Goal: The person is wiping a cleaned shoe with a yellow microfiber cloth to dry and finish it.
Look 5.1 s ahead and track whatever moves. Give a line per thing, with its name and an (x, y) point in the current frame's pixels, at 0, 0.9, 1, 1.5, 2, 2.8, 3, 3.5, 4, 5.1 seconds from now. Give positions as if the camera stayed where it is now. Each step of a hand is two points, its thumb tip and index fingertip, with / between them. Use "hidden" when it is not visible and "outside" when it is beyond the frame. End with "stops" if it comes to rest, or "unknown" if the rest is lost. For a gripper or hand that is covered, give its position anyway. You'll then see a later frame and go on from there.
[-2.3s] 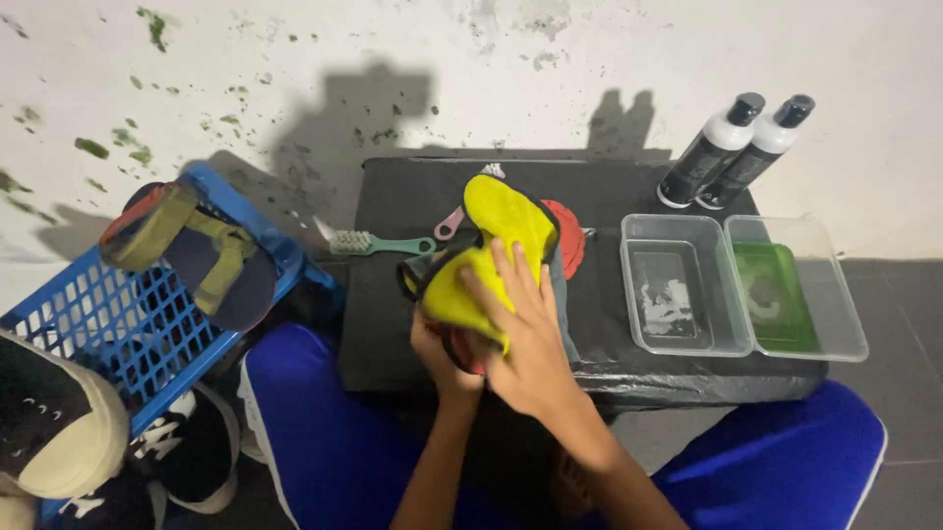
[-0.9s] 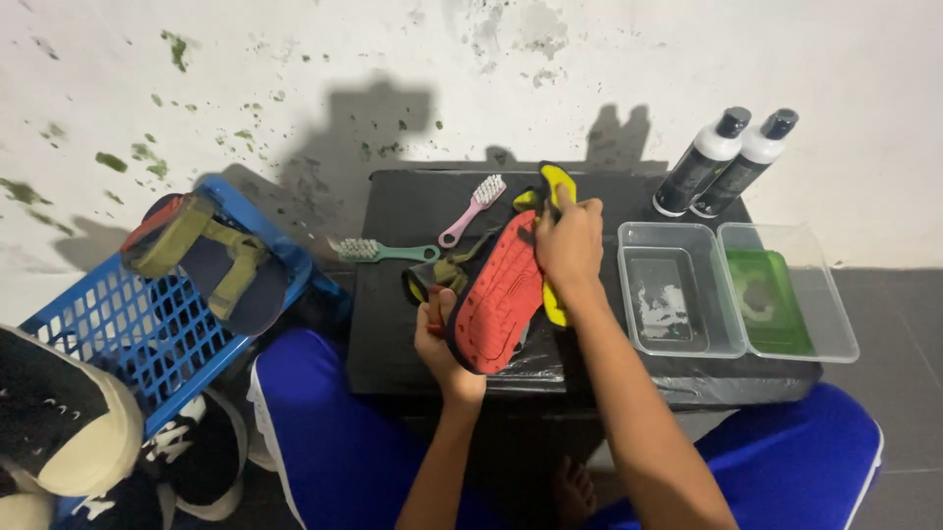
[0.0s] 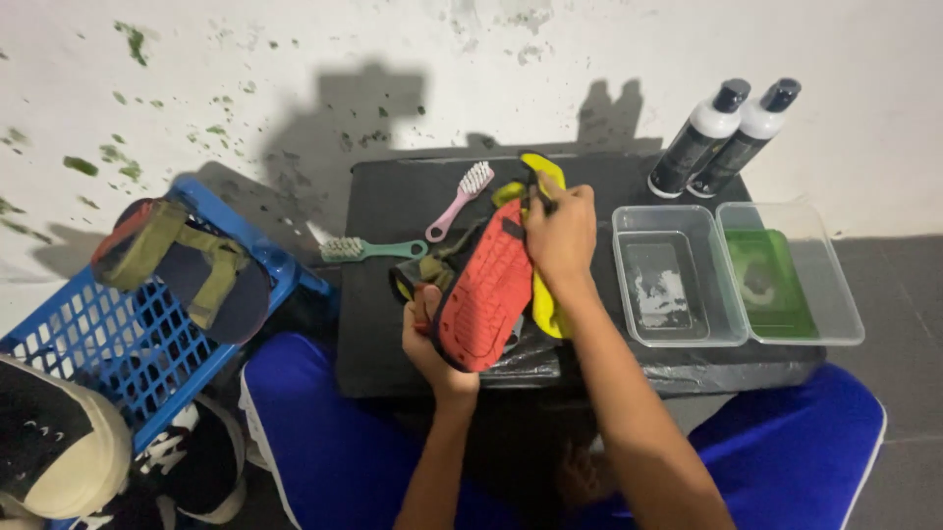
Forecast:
red-soled sandal with olive straps: (480, 286) (487, 287) (487, 288) (488, 292) (504, 277) (482, 290) (485, 289) (496, 275) (479, 293) (493, 287)
yellow and dark gray microfiber cloth: (541, 213) (551, 220) (548, 230) (514, 249) (495, 295) (515, 264) (535, 247) (478, 305) (526, 289) (657, 127)
right hand: (532, 196)/(540, 176) (549, 197)/(555, 184) (543, 203)/(553, 213) (507, 263)/(499, 232) (451, 318)/(458, 284) (498, 264)/(501, 251) (521, 224)/(538, 223) (447, 325)/(463, 299) (487, 275)/(506, 280) (724, 99)/(705, 76)

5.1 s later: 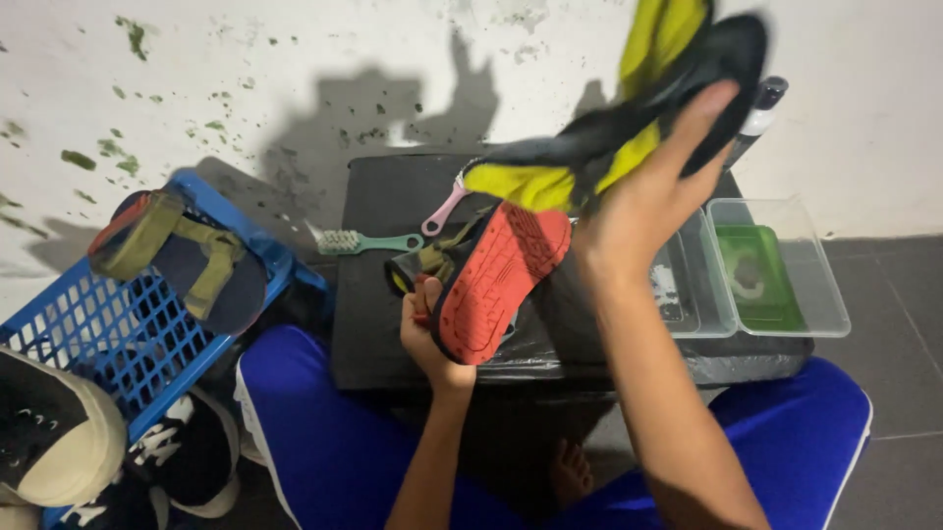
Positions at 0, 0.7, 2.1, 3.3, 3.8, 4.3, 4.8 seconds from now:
yellow and dark gray microfiber cloth: (648, 110) (502, 210) (518, 244) (568, 192) (528, 224) (498, 275) (559, 190)
right hand: (712, 80)/(695, 61) (497, 205)/(512, 175) (475, 245)/(504, 239) (548, 203)/(570, 182) (511, 238)/(529, 206) (455, 286)/(478, 256) (545, 190)/(565, 184)

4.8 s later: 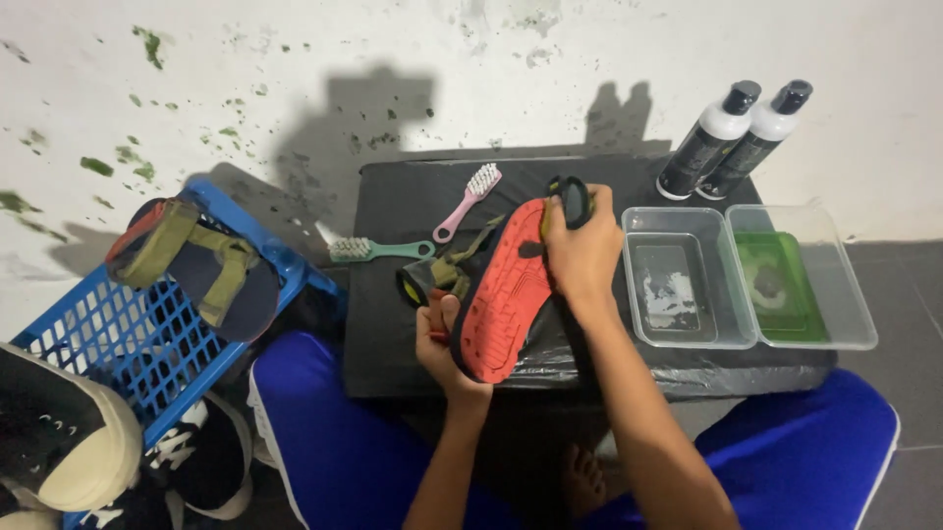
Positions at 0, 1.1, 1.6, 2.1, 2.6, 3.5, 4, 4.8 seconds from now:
red-soled sandal with olive straps: (497, 290) (486, 294) (460, 310) (354, 320) (482, 293) (497, 283) (479, 287) (467, 309)
yellow and dark gray microfiber cloth: (569, 205) (516, 283) (586, 205) (582, 229) stops
gray and yellow microfiber cloth: hidden hidden (517, 342) (462, 305) (585, 422) (581, 429) (493, 357) (537, 257)
left hand: (455, 289)/(450, 330) (446, 290)/(445, 326) (386, 320)/(391, 362) (380, 353)/(329, 392) (519, 344)/(478, 359) (516, 332)/(492, 338) (474, 330)/(479, 318) (473, 328)/(471, 352)
right hand: (556, 201)/(577, 195) (496, 283)/(513, 262) (564, 189)/(602, 180) (479, 332)/(490, 303) (606, 437)/(599, 396) (645, 388)/(602, 373) (492, 400)/(492, 346) (524, 250)/(547, 239)

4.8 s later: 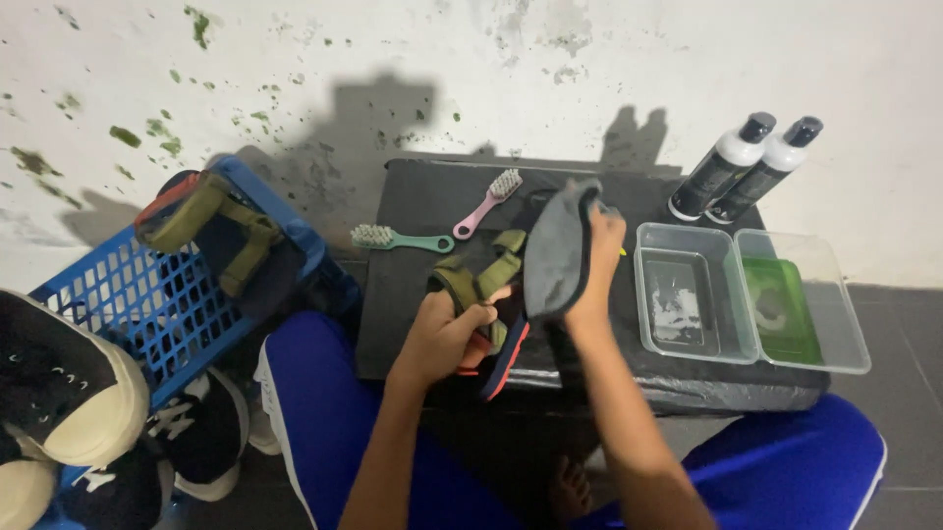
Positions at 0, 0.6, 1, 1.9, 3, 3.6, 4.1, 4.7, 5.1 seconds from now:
red-soled sandal with olive straps: (489, 294) (491, 306) (504, 292) (519, 278) (540, 288) (510, 275) (520, 279) (526, 265) (538, 271)
gray and yellow microfiber cloth: (561, 250) (542, 230) (532, 189) (508, 419) (633, 374) (572, 343) (513, 248) (530, 237) (558, 244)
left hand: (495, 313)/(490, 337) (479, 317)/(487, 321) (489, 319)/(492, 339) (510, 323)/(497, 331) (494, 289)/(504, 256) (499, 257)/(473, 251) (517, 280)/(487, 264) (530, 294)/(501, 195) (527, 261)/(509, 200)
right hand: (546, 245)/(569, 235) (553, 228)/(555, 232) (552, 189)/(545, 172) (496, 452)/(490, 430) (692, 383)/(642, 353) (568, 397)/(575, 362) (472, 287)/(491, 285) (467, 278)/(492, 306) (474, 240)/(495, 272)

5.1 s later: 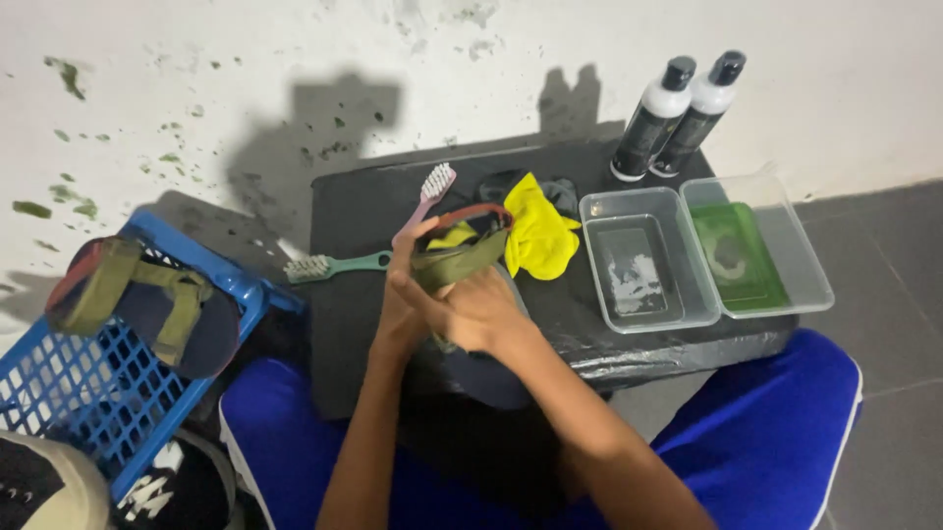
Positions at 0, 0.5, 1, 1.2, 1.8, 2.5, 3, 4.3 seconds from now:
gray and yellow microfiber cloth: (469, 262) (491, 283) (498, 295) (508, 305) (500, 307) (482, 376) (485, 370) (581, 418)
left hand: (453, 278)/(419, 220) (414, 264)/(437, 224) (448, 249)/(430, 215) (454, 255)/(450, 219) (452, 255)/(432, 214) (442, 256)/(437, 220) (453, 256)/(448, 229) (469, 292)/(393, 233)
right hand: (388, 271)/(426, 294) (403, 286)/(433, 296) (422, 345)/(467, 284) (430, 339)/(467, 287) (415, 328)/(458, 284) (474, 464)/(480, 407) (378, 419)/(448, 357) (657, 442)/(608, 422)

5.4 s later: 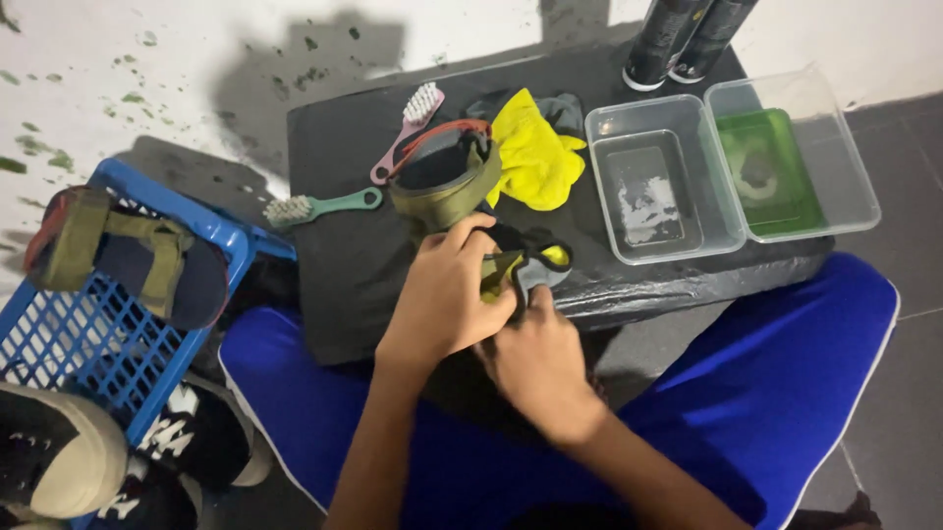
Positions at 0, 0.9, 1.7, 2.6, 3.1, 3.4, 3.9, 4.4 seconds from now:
red-soled sandal with olive straps: (454, 213) (424, 225) (412, 223) (411, 224) (417, 231) (410, 235) (409, 235) (423, 219)
gray and yellow microfiber cloth: (528, 272) (464, 287) (444, 296) (464, 373) (484, 451) (561, 261) (470, 168) (436, 277)
left hand: (507, 287)/(495, 257) (414, 286)/(392, 282) (411, 287)/(398, 279) (415, 269)/(389, 281) (418, 273)/(399, 273) (407, 268)/(385, 288) (416, 272)/(394, 286) (422, 277)/(410, 270)
right hand: (483, 340)/(515, 313) (469, 299)/(477, 307) (439, 266)/(445, 311) (453, 373)/(454, 380) (514, 508)/(488, 383) (576, 232)/(576, 231) (452, 168)/(463, 191) (429, 294)/(425, 283)

